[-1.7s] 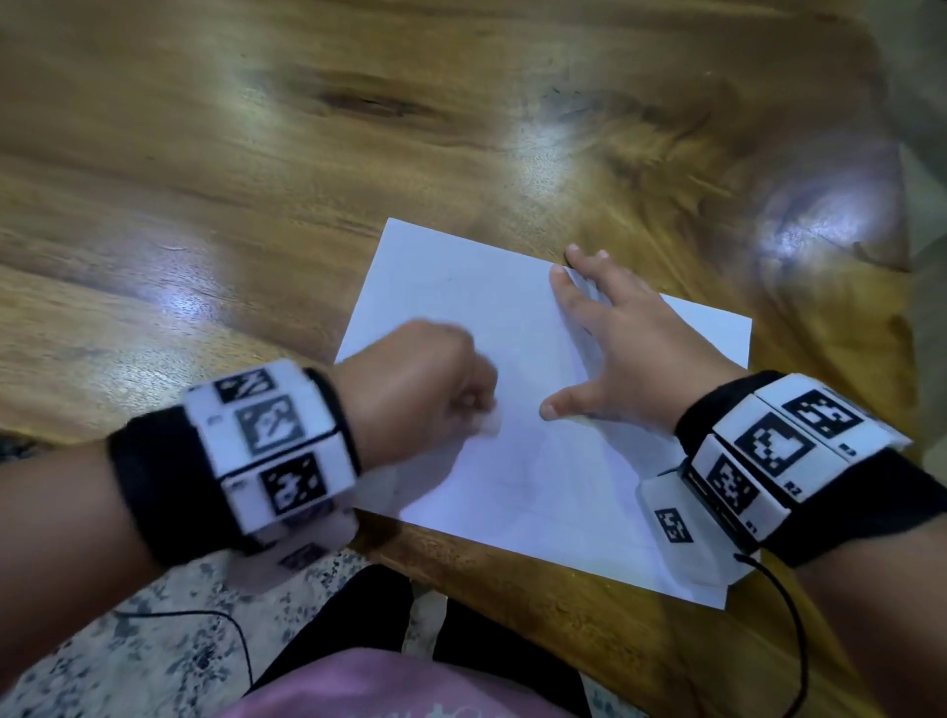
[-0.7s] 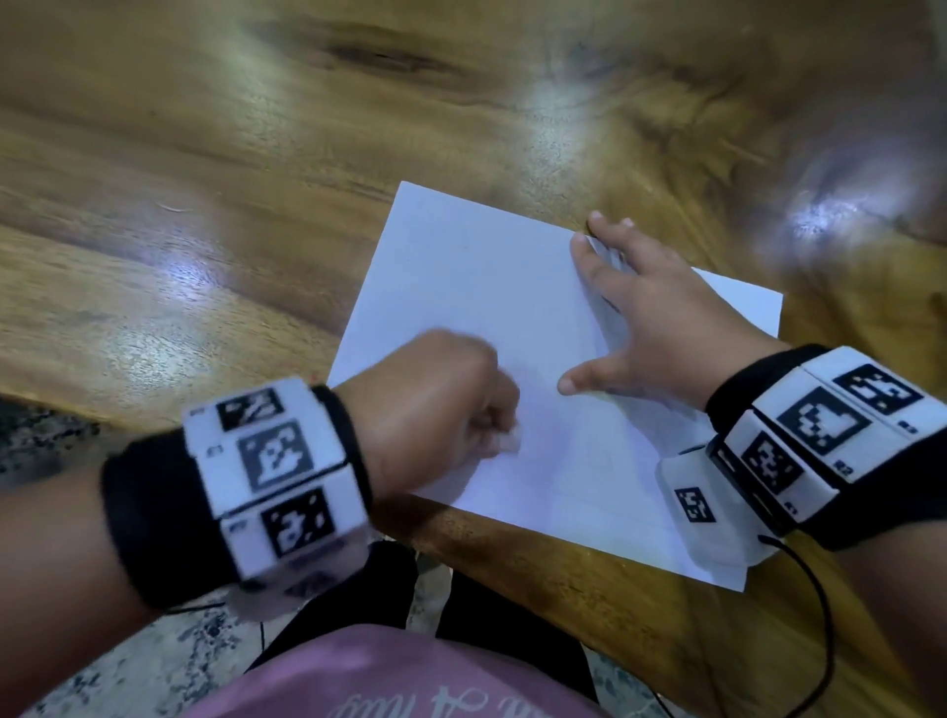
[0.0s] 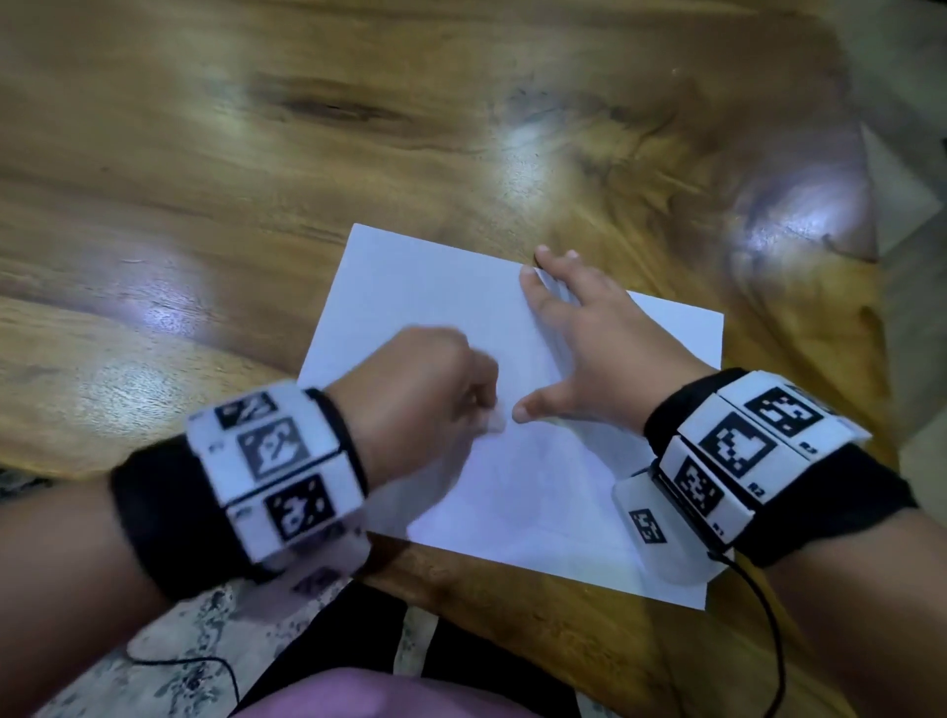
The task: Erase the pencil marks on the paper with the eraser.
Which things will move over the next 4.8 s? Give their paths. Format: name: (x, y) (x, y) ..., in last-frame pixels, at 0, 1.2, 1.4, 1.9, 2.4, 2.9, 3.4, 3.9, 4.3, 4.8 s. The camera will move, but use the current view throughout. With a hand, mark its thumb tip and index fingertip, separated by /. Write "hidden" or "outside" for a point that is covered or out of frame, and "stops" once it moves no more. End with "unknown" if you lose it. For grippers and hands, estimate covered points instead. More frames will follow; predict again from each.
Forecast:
small white eraser: (491, 420) (498, 423) (492, 496) (465, 478) (494, 347) (519, 272) (526, 299) (523, 331) (505, 293) (555, 344)
left hand: (509, 412)/(500, 403) (511, 421)/(496, 415) (486, 494)/(475, 501) (455, 498)/(442, 488) (498, 347)/(494, 335) (528, 271)/(528, 261) (529, 288)/(530, 282) (525, 314)/(526, 310) (510, 280)/(508, 276) (556, 334)/(555, 327)
right hand: (504, 417)/(519, 259) (503, 415)/(519, 257) (503, 415)/(518, 257) (502, 413)/(519, 253) (542, 415)/(565, 270) (537, 415)/(552, 272) stops

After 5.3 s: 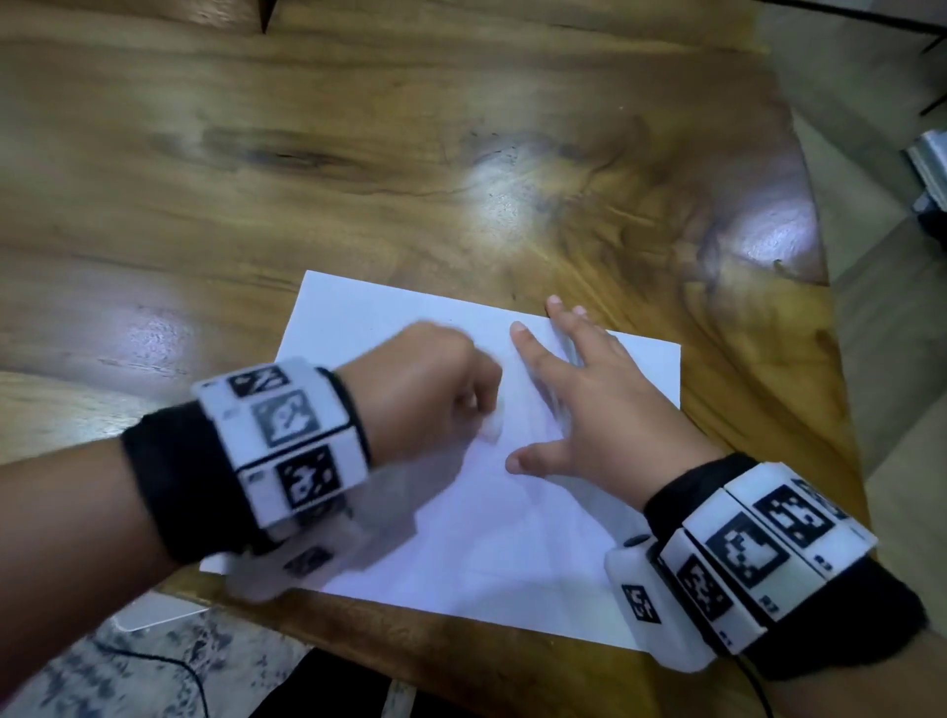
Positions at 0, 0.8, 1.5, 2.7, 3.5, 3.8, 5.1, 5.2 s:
small white eraser: (488, 423) (457, 435) (476, 444) (523, 377) (515, 452) (514, 428) (518, 466) (510, 495)
left hand: (484, 405)/(495, 407) (455, 423)/(460, 413) (483, 439)/(460, 444) (522, 359)/(530, 355) (514, 430)/(522, 436) (527, 421)/(506, 425) (527, 451)/(516, 449) (525, 479)/(520, 475)
right hand: (496, 462)/(507, 313) (495, 469)/(507, 315) (495, 468)/(510, 312) (518, 470)/(538, 317) (520, 470)/(541, 318) (519, 472)/(540, 318) (526, 486)/(543, 322) (526, 485)/(543, 321)

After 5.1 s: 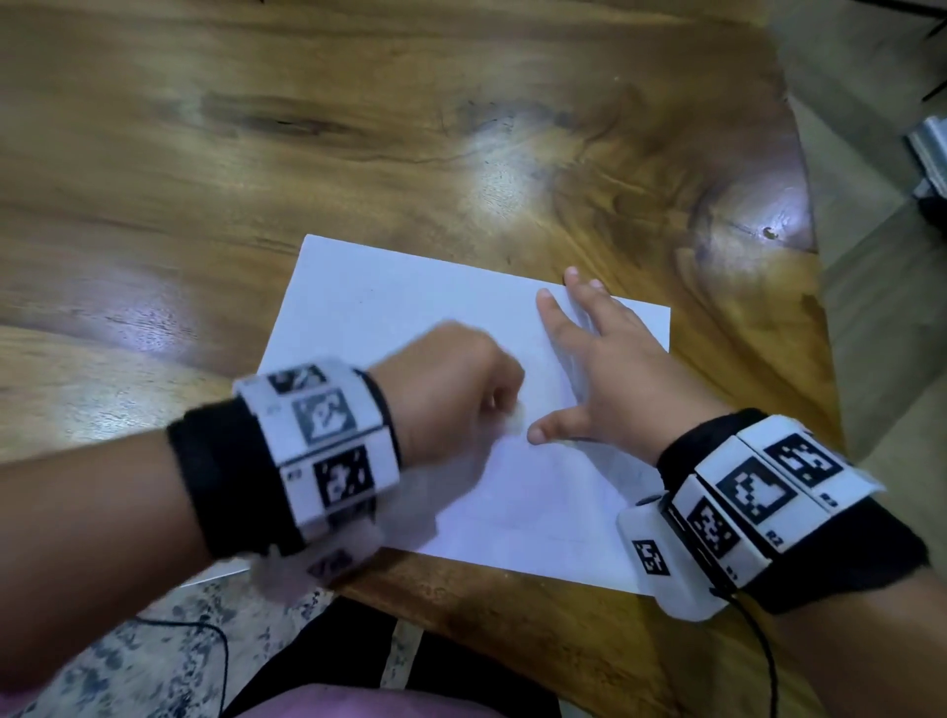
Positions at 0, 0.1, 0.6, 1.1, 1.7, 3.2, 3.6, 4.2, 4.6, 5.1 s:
small white eraser: (511, 419) (504, 446) (494, 392) (486, 390) (468, 522) (482, 470) (488, 427) (488, 549) (484, 539) (450, 460)
left hand: (519, 404)/(509, 404) (517, 430)/(513, 428) (508, 385)/(506, 376) (496, 382)/(486, 384) (469, 530)/(455, 533) (485, 466)/(477, 468) (505, 420)/(486, 415) (490, 547)/(488, 564) (466, 538)/(471, 559) (453, 469)/(452, 469)

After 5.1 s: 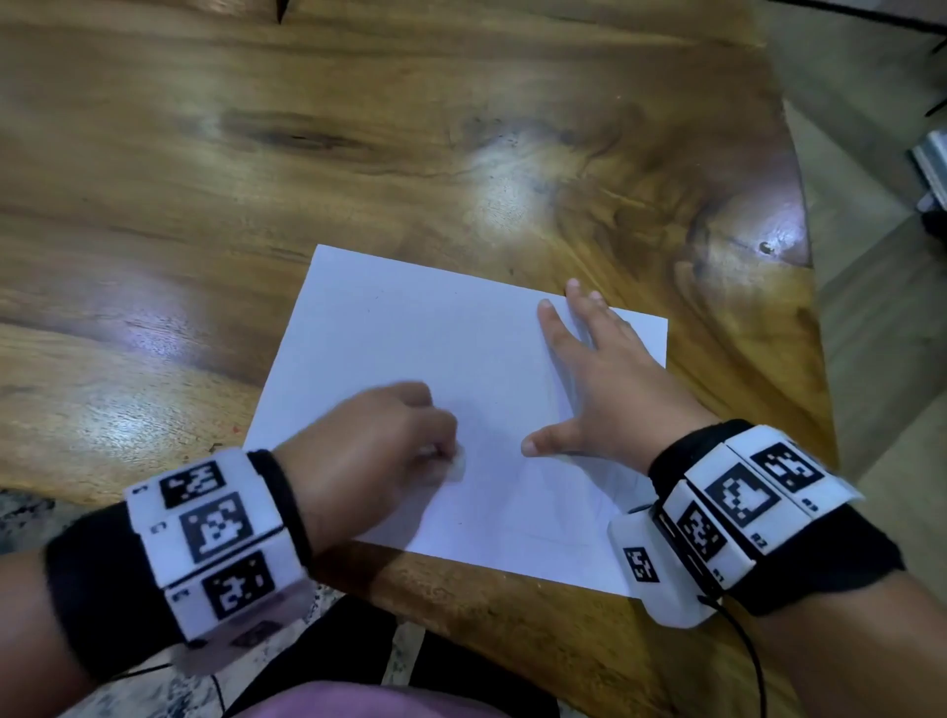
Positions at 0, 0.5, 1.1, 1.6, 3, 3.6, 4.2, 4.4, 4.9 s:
small white eraser: (451, 463) (431, 535) (538, 337) (550, 344) (542, 365) (576, 307) (559, 360) (577, 321) (578, 326)
left hand: (454, 472)/(453, 473) (432, 533)/(435, 521) (547, 330)/(537, 323) (553, 328)/(553, 319) (542, 352)/(546, 344) (577, 302)/(583, 292) (563, 359)/(561, 352) (574, 320)/(580, 310) (582, 319)/(582, 308)
right hand: (512, 449)/(538, 292) (544, 444)/(574, 295) (544, 449)/(584, 300) (544, 447)/(583, 300) (559, 444)/(606, 305) (560, 441)/(597, 301) stops

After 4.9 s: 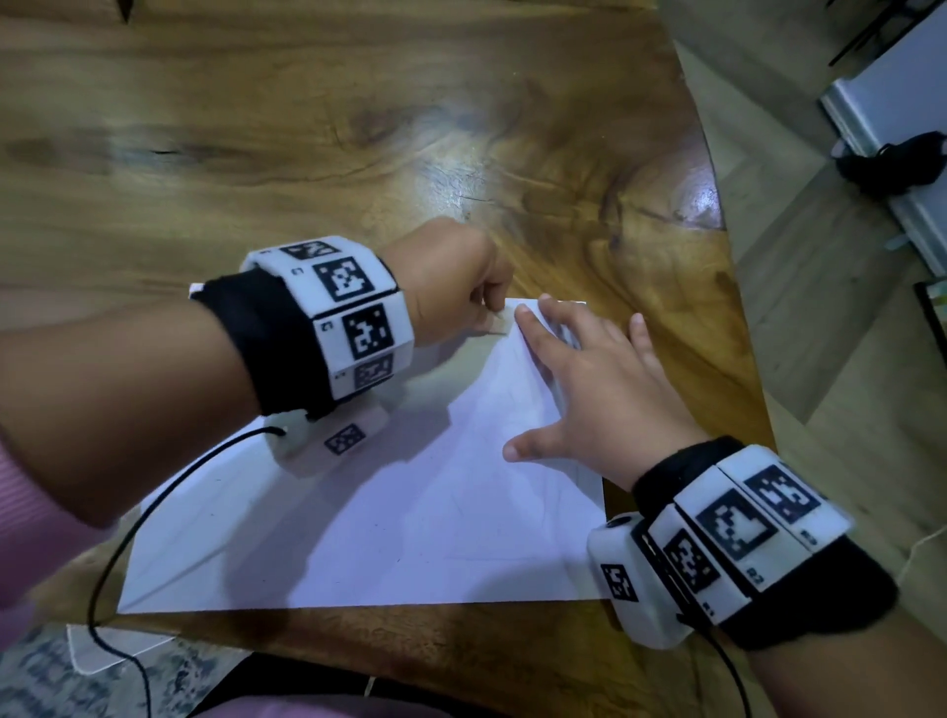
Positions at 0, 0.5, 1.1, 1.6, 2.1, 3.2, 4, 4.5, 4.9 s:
small white eraser: (497, 323) (485, 354) (469, 362) (508, 314) (514, 325) (528, 317) (473, 311) (480, 309) (526, 316)
left hand: (499, 315)/(500, 303) (487, 344)/(492, 332) (474, 358)/(475, 342) (510, 302)/(515, 294) (504, 319)/(517, 315) (522, 299)/(532, 297) (471, 310)/(475, 295) (481, 310)/(477, 295) (528, 302)/(530, 293)
right hand: (491, 449)/(514, 295) (491, 454)/(512, 297) (495, 458)/(533, 298) (488, 452)/(542, 297) (486, 451)/(541, 297) (484, 448)/(543, 294) (485, 451)/(528, 295) (485, 450)/(528, 295) (487, 452)/(541, 292)

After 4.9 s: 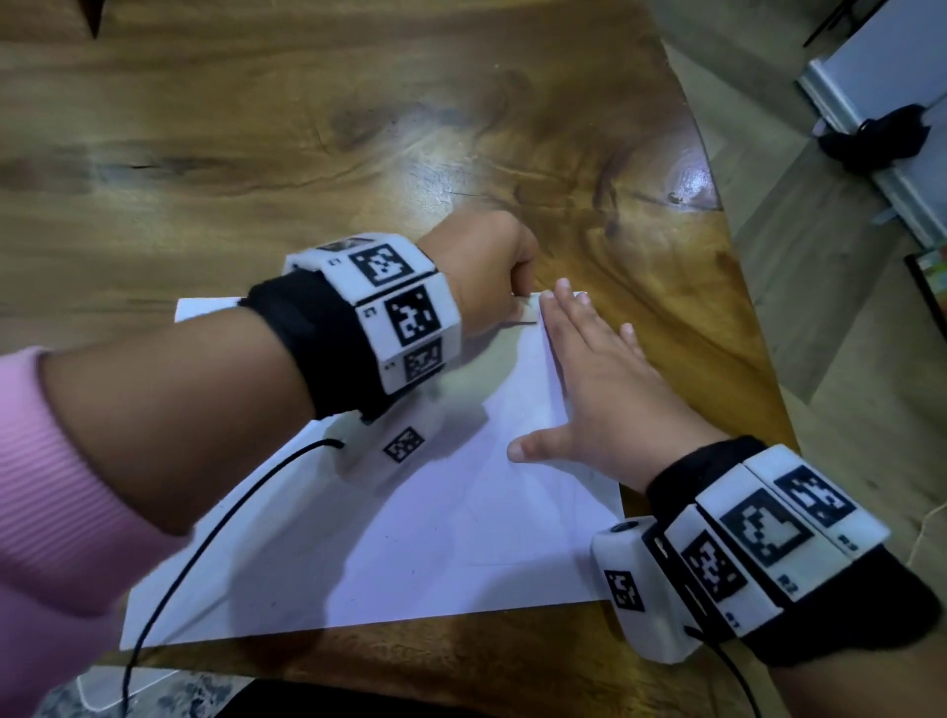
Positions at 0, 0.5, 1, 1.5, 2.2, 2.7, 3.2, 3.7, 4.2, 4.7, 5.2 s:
small white eraser: (527, 309) (530, 321) (500, 403) (512, 369) (532, 355) (525, 395) (546, 354) (561, 318) (528, 417) (556, 386) (564, 359)
left hand: (528, 295)/(530, 285) (534, 309)/(534, 304) (494, 395)/(499, 392) (510, 356)/(521, 347) (529, 345)/(531, 341) (527, 382)/(532, 374) (547, 331)/(555, 329) (561, 302)/(565, 299) (531, 409)/(533, 391) (560, 373)/(563, 362) (568, 341)/(571, 336)
right hand: (496, 452)/(540, 284) (494, 449)/(541, 282) (532, 445)/(574, 290) (530, 442)/(578, 290) (529, 443)/(577, 288) (529, 443)/(575, 288) (530, 446)/(575, 289) (529, 446)/(575, 288) (561, 462)/(573, 291) stops

